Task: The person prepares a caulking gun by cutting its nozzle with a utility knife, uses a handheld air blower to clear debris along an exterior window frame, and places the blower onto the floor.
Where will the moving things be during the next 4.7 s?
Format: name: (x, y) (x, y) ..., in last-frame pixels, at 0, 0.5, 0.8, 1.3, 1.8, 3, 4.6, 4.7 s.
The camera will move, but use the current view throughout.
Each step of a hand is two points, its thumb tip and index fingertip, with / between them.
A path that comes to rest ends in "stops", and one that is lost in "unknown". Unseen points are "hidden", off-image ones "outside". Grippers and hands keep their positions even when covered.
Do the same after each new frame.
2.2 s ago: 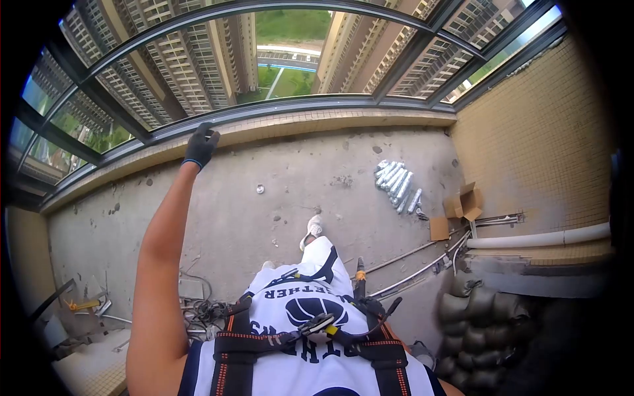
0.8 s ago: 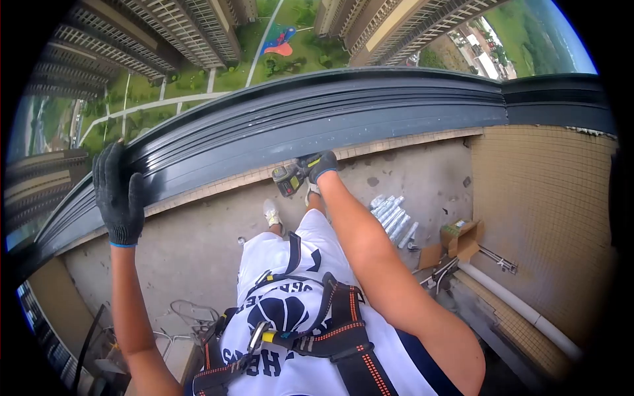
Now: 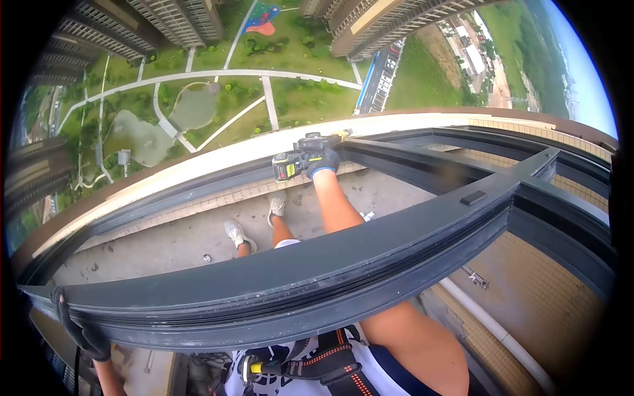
black cordless air blower with yellow-taped nozzle: (311, 146) (345, 122) (360, 113) (390, 102) (355, 120) hidden (87, 259) (85, 268)
left hand: (80, 328)/(59, 295) (79, 326)/(57, 296) (78, 325)/(57, 296) (77, 326)/(57, 297) (80, 326)/(59, 295) (89, 313)/(62, 297) (197, 345)/(193, 343) (187, 343)/(183, 341)
right hand: (323, 144)/(318, 137) (358, 125)/(356, 117) (375, 112)/(370, 103) (404, 103)/(403, 97) (371, 116)/(359, 111) (252, 189)/(246, 191) (81, 257)/(82, 253) (78, 263)/(80, 261)

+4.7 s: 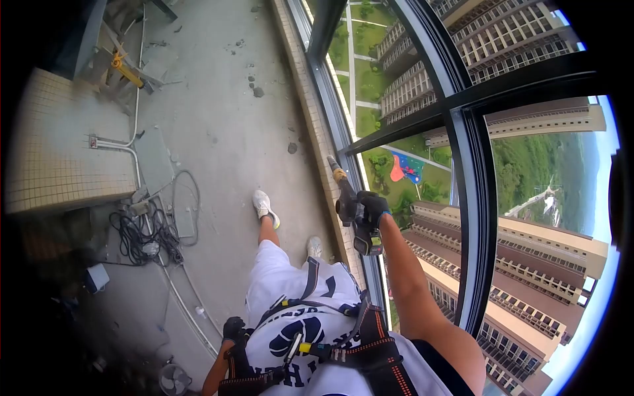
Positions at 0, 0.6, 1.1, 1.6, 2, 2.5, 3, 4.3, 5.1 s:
black cordless air blower with yellow-taped nozzle: (350, 206) (336, 132) (327, 77) (318, 107) (290, 36) (284, 17) outside outside outside
left hand: (241, 326)/(242, 322) (171, 182)/(173, 183) (180, 155)/(183, 159) (161, 98)/(163, 103) (164, 52)/(166, 56) (160, 54)/(161, 60) (171, 47)/(172, 50) outside outside
right hand: (362, 199)/(359, 197) (344, 129)/(342, 130) (336, 71)/(333, 70) (321, 92)/(319, 93) (300, 31)/(299, 31) (297, 12)/(296, 12) outside outside outside

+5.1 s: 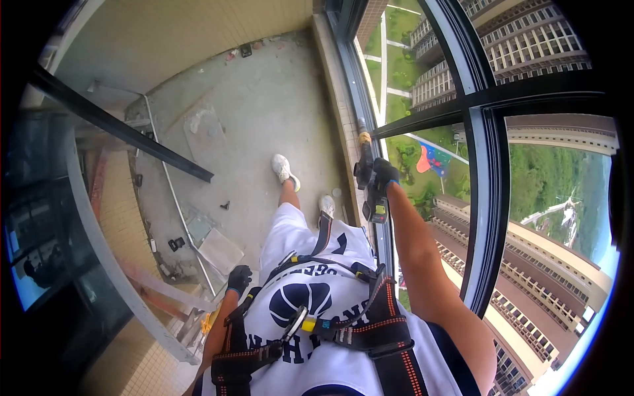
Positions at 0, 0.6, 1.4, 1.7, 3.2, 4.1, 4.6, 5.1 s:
black cordless air blower with yellow-taped nozzle: (366, 172) (358, 114) (369, 75) (368, 57) (320, 38) (301, 18) (303, 56) (270, 9)
left hand: (248, 268)/(248, 266) (200, 191)/(203, 191) (207, 200)/(211, 201) (216, 205)/(219, 208) (220, 159)/(223, 164) (191, 69)/(192, 74) (200, 60)/(201, 65) (185, 84)/(183, 87)
right hand: (373, 168)/(373, 165) (367, 106)/(366, 104) (374, 74)/(375, 73) (377, 53)/(375, 50) (327, 37)/(323, 36) (316, 10)/(315, 11) (318, 54)/(316, 55) (279, 30)/(302, 15)

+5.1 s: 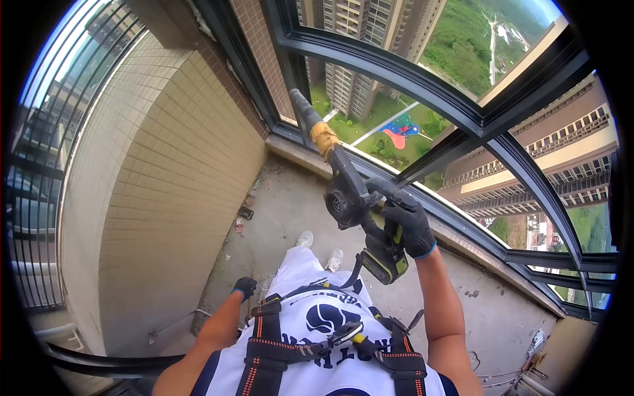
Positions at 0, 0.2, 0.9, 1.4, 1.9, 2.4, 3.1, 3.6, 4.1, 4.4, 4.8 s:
black cordless air blower with yellow-taped nozzle: (349, 198) (347, 172) (431, 223) (431, 220) (356, 203) (480, 258) (558, 275) (570, 281) (563, 297) (527, 316) (493, 286)
left hand: (254, 283)/(255, 286) (260, 256)/(262, 256) (240, 244)/(243, 241) (302, 197)/(303, 198) (256, 222)/(255, 225) (281, 213)/(281, 213) (370, 240)/(368, 241) (463, 228)/(463, 222) (565, 220)/(571, 213) (559, 214)/(561, 198) (557, 206)/(559, 193)
right hand: (387, 212)/(376, 185) (394, 190)/(382, 158) (461, 272)/(461, 249) (465, 260)/(459, 253) (416, 248)/(412, 214) (504, 299)/(500, 296) (564, 287)/(561, 292) (573, 292)/(571, 294) (563, 318)/(562, 316) (529, 327)/(530, 320) (498, 288)/(497, 287)

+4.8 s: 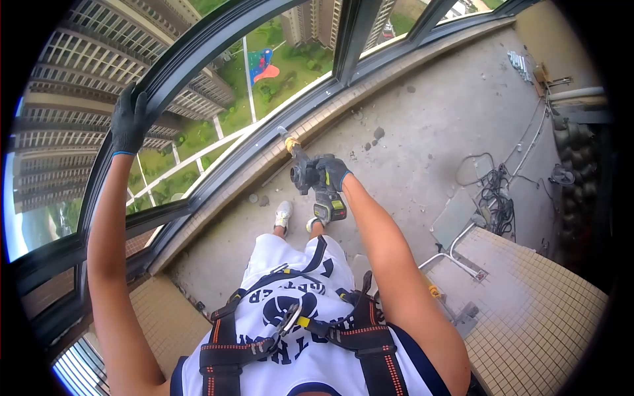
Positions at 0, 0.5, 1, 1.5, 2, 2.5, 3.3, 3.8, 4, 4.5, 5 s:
black cordless air blower with yellow-taped nozzle: (305, 173) (378, 124) (411, 81) (416, 75) (513, 50) (523, 31) (513, 32) (504, 52) (483, 75) (448, 58) (455, 48)
left hand: (144, 96)/(134, 84) (133, 103)/(128, 91) (172, 61)/(163, 49) outside outside outside outside outside outside outside outside
right hand: (318, 163)/(316, 163) (387, 118)/(384, 117) (415, 77)/(413, 79) (429, 73)/(420, 71) (543, 62)/(526, 50) (547, 42)/(535, 33) (539, 46)/(529, 36) (527, 67)/(513, 52) (494, 75)/(485, 68) (454, 56)/(451, 58) (459, 43)/(456, 49)

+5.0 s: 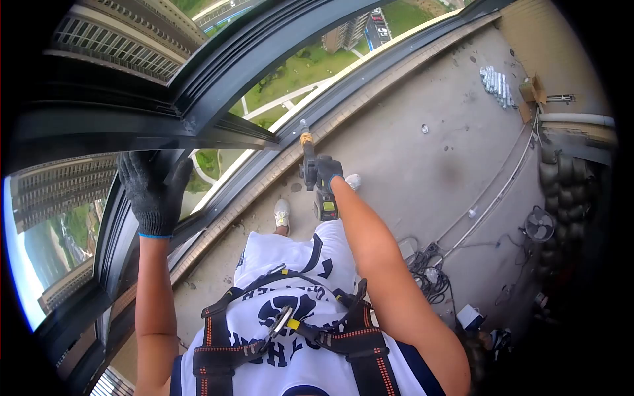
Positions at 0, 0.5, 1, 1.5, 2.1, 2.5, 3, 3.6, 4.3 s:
black cordless air blower with yellow-taped nozzle: (311, 171) (396, 101) (433, 69) (455, 55) (476, 50) (480, 45) (481, 40) (498, 28) hidden
left hand: (178, 161)/(140, 135) (231, 142)/(206, 130) outside (478, 31)/(473, 28) (491, 52)/(483, 55) (494, 45)/(487, 51) (498, 39)/(491, 40) outside outside
right hand: (321, 158)/(317, 167) (406, 92)/(396, 100) (442, 64)/(435, 70) (461, 57)/(457, 54) (473, 52)/(472, 52) (478, 47)/(480, 50) (475, 45)/(476, 47) (504, 32)/(501, 29) unknown

